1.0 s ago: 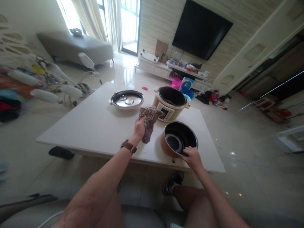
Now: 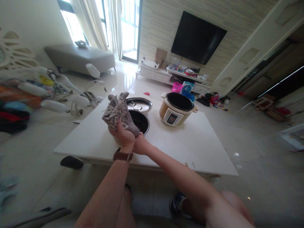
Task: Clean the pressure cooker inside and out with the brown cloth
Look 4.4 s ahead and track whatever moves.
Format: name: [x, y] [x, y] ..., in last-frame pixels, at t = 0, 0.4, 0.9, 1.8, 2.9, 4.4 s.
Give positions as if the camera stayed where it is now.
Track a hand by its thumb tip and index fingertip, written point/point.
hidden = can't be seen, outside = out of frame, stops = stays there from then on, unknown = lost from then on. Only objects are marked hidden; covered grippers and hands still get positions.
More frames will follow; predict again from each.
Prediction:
brown patterned cloth: [132, 115] [134, 117] [149, 120] [178, 143] [178, 135] [173, 132]
black-lined inner pot: [138, 124] [128, 127] stops
gold pressure cooker body: [177, 110] [177, 110] [180, 119] [207, 140] [185, 142] [185, 137]
right hand: [128, 145]/[128, 141] [174, 113]/[177, 109] [178, 129]/[183, 126] [188, 148]/[181, 138] [183, 147]/[177, 141] [177, 141]/[174, 141]

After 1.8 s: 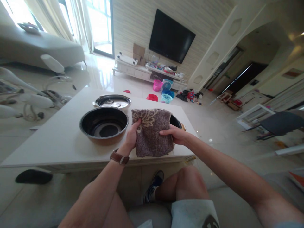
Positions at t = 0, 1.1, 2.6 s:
brown patterned cloth: [152, 132] [154, 126] [151, 125]
gold pressure cooker body: [174, 125] [161, 131] [161, 128]

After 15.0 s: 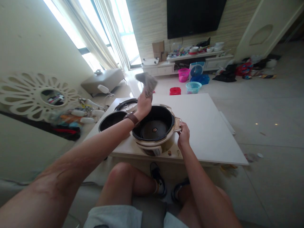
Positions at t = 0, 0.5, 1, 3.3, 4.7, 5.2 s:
brown patterned cloth: [148, 84] [150, 110] [144, 130] hidden [160, 122] [148, 130]
left hand: [150, 95]/[152, 88] [145, 115]/[154, 114] [134, 127]/[142, 127] unknown

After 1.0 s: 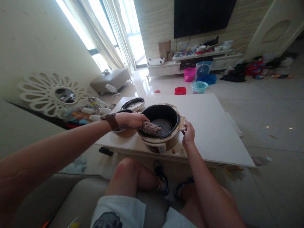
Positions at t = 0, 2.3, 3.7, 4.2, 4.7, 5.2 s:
brown patterned cloth: [150, 128] hidden [166, 121] [154, 128] [166, 115] [170, 120]

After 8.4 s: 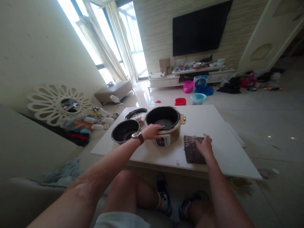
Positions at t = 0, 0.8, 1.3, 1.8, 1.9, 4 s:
black-lined inner pot: [125, 132] [125, 132] [125, 132] [125, 132] [125, 132] [110, 128]
gold pressure cooker body: [163, 125] [163, 126] [164, 126] [164, 125] [163, 125] [162, 133]
left hand: [161, 139]/[164, 130] [160, 139]/[164, 128] [160, 138]/[163, 128] [163, 138]/[166, 129] [163, 138]/[166, 130] [103, 136]/[97, 130]
right hand: [196, 140]/[203, 134] [187, 141]/[194, 133] [182, 138]/[190, 128] [178, 142]/[187, 131] [180, 146]/[188, 134] [180, 131]/[187, 127]

